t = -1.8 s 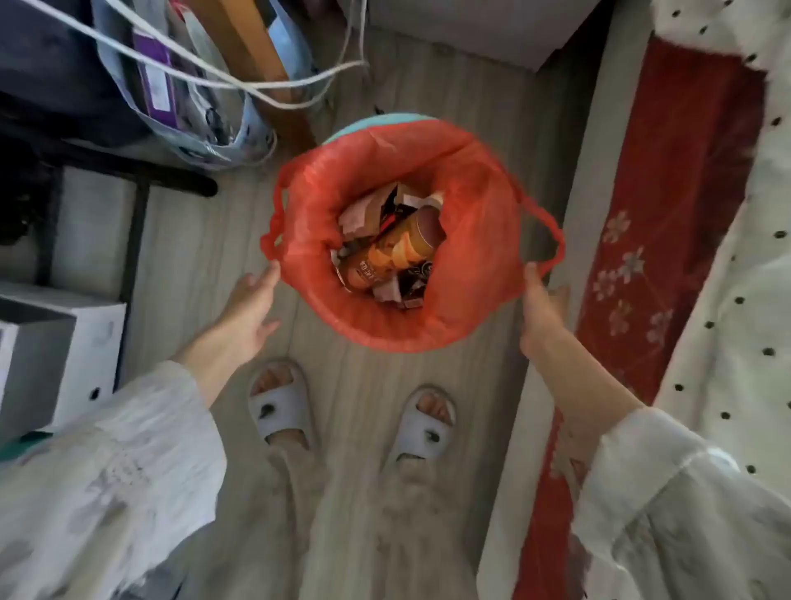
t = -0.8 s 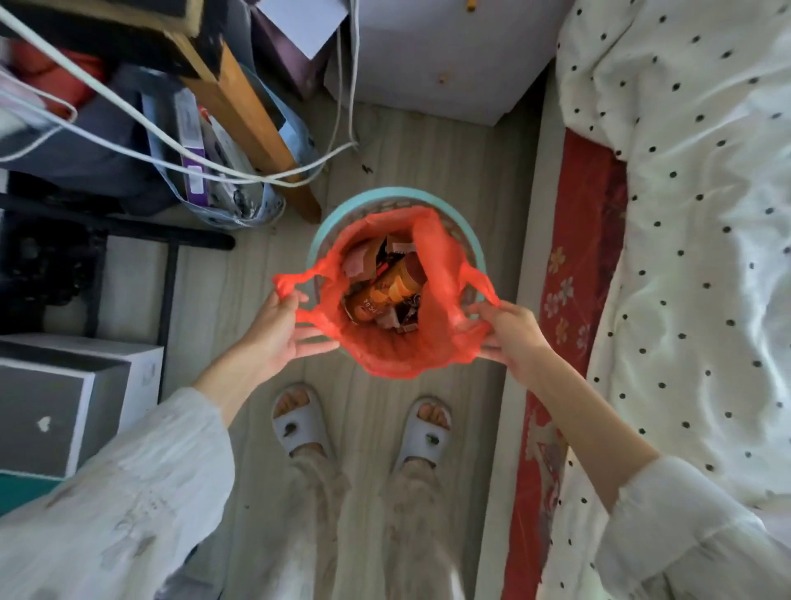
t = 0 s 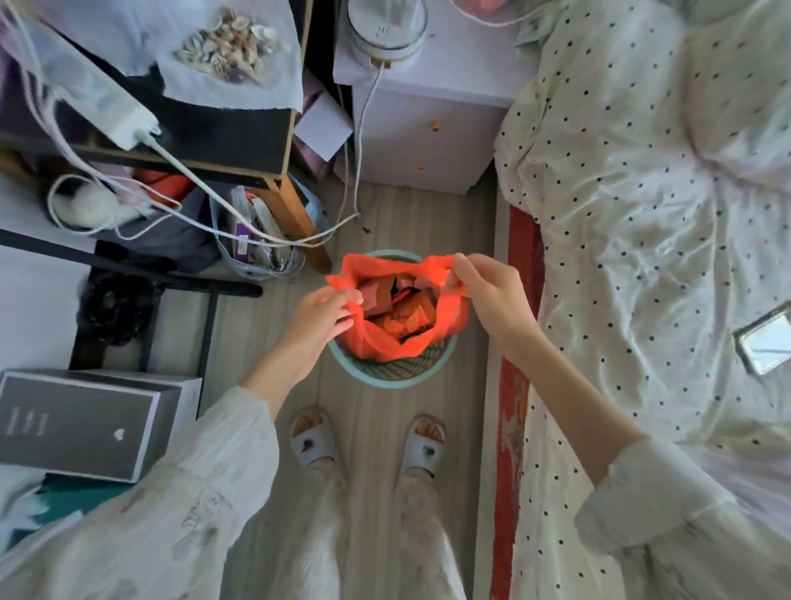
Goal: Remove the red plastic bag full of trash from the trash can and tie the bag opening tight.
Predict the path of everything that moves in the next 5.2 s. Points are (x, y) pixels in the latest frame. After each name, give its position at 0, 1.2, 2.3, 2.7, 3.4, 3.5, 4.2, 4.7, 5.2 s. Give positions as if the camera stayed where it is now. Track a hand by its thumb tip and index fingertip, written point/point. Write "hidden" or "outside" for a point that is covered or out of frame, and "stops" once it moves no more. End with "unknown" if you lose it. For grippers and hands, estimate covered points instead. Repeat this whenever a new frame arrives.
red plastic trash bag with snack packaging: (398, 307) outside (345, 579) (347, 550) (347, 525) (346, 524) (347, 514) (343, 520) (344, 522)
left hand: (356, 296)/(365, 298) outside (315, 533)/(311, 527) (299, 505)/(296, 523) (345, 531)/(314, 464) (348, 507)/(313, 453) (294, 476)/(304, 486) (302, 481)/(310, 477) (286, 484)/(287, 472)
right hand: (457, 256)/(450, 286) outside (387, 522)/(382, 516) (381, 512)/(414, 481) (415, 483)/(400, 482) (412, 488)/(397, 493) (383, 477)/(380, 474) (402, 484)/(393, 503) (407, 487)/(398, 508)

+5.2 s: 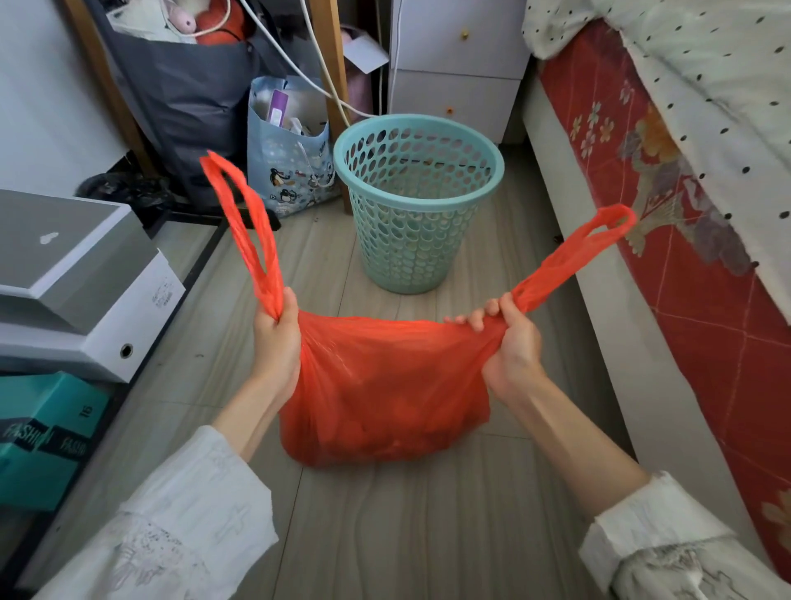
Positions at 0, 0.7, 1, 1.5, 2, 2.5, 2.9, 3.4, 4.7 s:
red plastic trash bag with snack packaging: (386, 387) (390, 398) (389, 419) (391, 432) (387, 437) (387, 430) (388, 420) (386, 422) (391, 404)
left hand: (288, 287)/(293, 277) (320, 298)/(329, 309) (325, 315)/(341, 312) (378, 330)/(377, 356) (384, 353)/(378, 370) (397, 368)/(388, 368) (364, 312)/(363, 262) (336, 293)/(344, 285) (366, 336)/(355, 345)
right hand: (499, 289)/(491, 310) (459, 305)/(464, 324) (451, 327)/(444, 337) (409, 349)/(423, 353) (426, 329)/(427, 369) (423, 326)/(424, 338) (444, 304)/(422, 316) (504, 291)/(490, 317) (436, 336)/(421, 350)

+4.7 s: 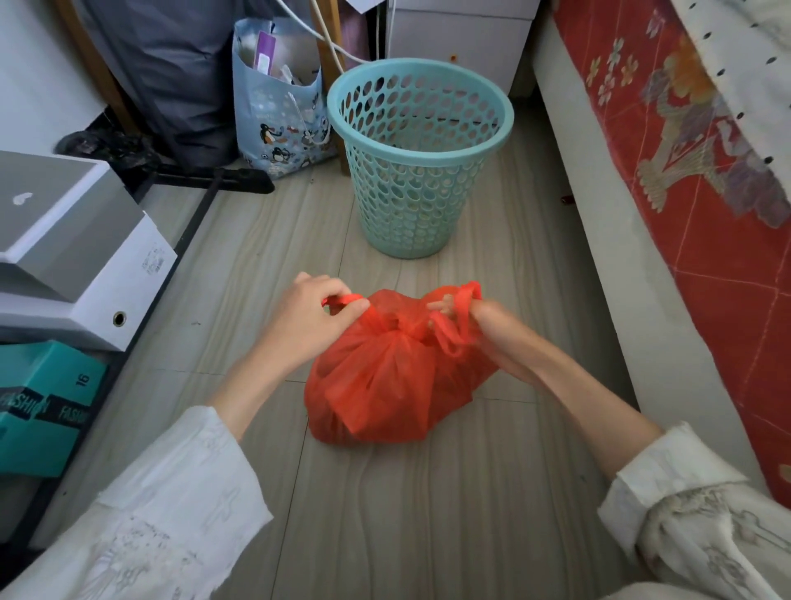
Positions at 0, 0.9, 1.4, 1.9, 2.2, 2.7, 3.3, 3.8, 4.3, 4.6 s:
red plastic trash bag with snack packaging: (393, 369) (382, 389) (385, 391) (393, 391) (391, 395) (396, 394) (409, 393) (396, 413) (380, 401) (393, 403)
left hand: (367, 299)/(354, 308) (381, 296)/(366, 277) (374, 281)/(363, 301) (394, 264)/(391, 288) (304, 225)/(336, 236) (399, 327)/(376, 346) (390, 333)/(396, 331) (420, 355)/(419, 348) (402, 345)/(401, 356) (406, 348)/(409, 357)
right hand: (440, 299)/(424, 314) (411, 287)/(392, 305) (398, 318)/(402, 331) (390, 336)/(374, 345) (380, 339)/(381, 355) (405, 316)/(406, 339) (422, 320)/(431, 337) (417, 313)/(427, 330) (408, 343)/(409, 338) (410, 343)/(411, 333)

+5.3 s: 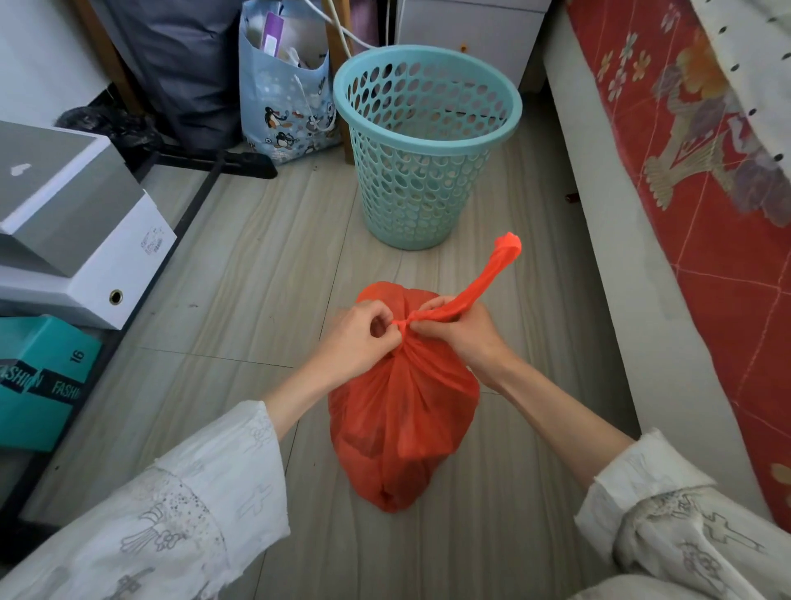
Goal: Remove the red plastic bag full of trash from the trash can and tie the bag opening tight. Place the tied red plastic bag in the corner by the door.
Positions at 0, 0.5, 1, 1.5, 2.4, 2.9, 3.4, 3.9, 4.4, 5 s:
red plastic trash bag with snack packaging: (403, 396) (412, 381) (428, 349) hidden hidden hidden hidden hidden hidden hidden
left hand: (397, 329)/(393, 333) (408, 353)/(395, 355) (418, 352)/(411, 366) unknown
right hand: (410, 329)/(416, 317) (452, 304)/(457, 311) (492, 301)/(500, 318) unknown

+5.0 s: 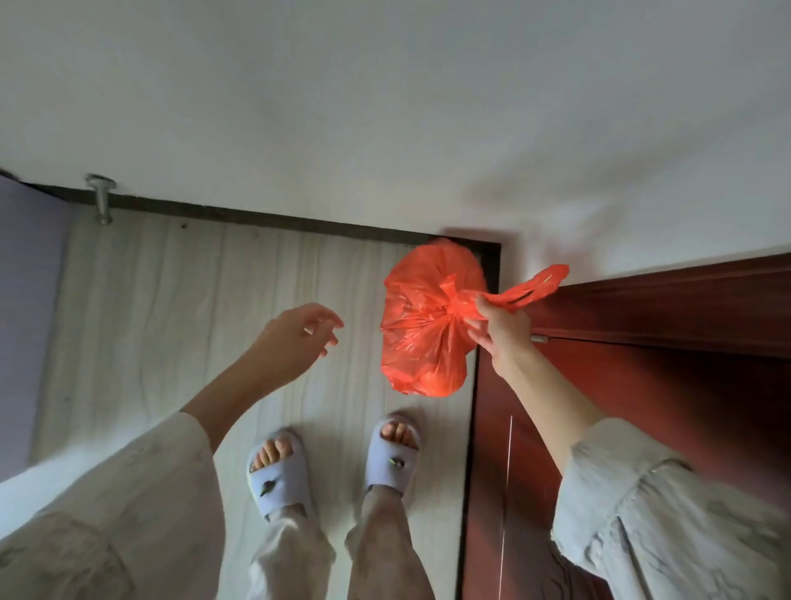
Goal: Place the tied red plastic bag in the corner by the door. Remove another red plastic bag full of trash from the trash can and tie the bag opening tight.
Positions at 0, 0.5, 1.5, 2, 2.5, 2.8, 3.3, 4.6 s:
left hand: (333, 319)/(347, 325) (339, 351)/(351, 355) unknown
right hand: (472, 298)/(478, 300) (485, 318)/(477, 319) unknown

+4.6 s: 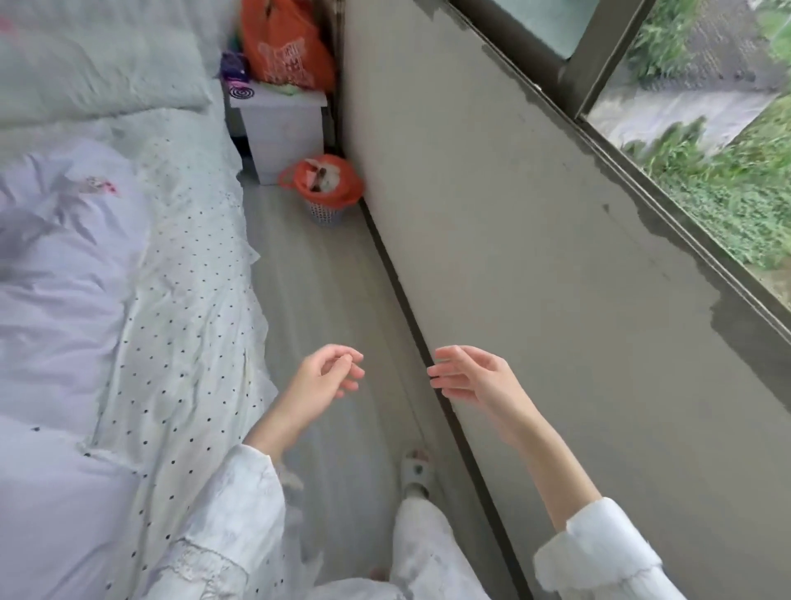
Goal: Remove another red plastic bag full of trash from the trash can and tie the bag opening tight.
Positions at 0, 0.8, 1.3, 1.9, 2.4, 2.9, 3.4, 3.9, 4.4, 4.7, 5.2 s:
red plastic trash bag with pink and white waste: (325, 181) (325, 181) (325, 181) (325, 181) (322, 174) (322, 165) (316, 156) (311, 153) (304, 140) (304, 127) (304, 101)
left hand: (348, 355)/(364, 361) (298, 133)/(307, 137) (275, 111)/(281, 112) (299, 188)/(303, 182) (303, 192)/(305, 193) (298, 194)/(298, 197) (298, 182)/(298, 179) (291, 179)/(288, 175) (272, 148)/(274, 158) (272, 133)/(272, 132) (289, 103)/(292, 98)
right hand: (450, 353)/(431, 356) (353, 114)/(346, 123) (332, 111)/(328, 115) (351, 191)/(352, 195) (349, 200)/(354, 203) (345, 170)/(341, 173) (334, 161)/(333, 169) (330, 153)/(326, 153) (327, 140)/(324, 139) (326, 133)/(324, 131) (324, 112)/(321, 112)

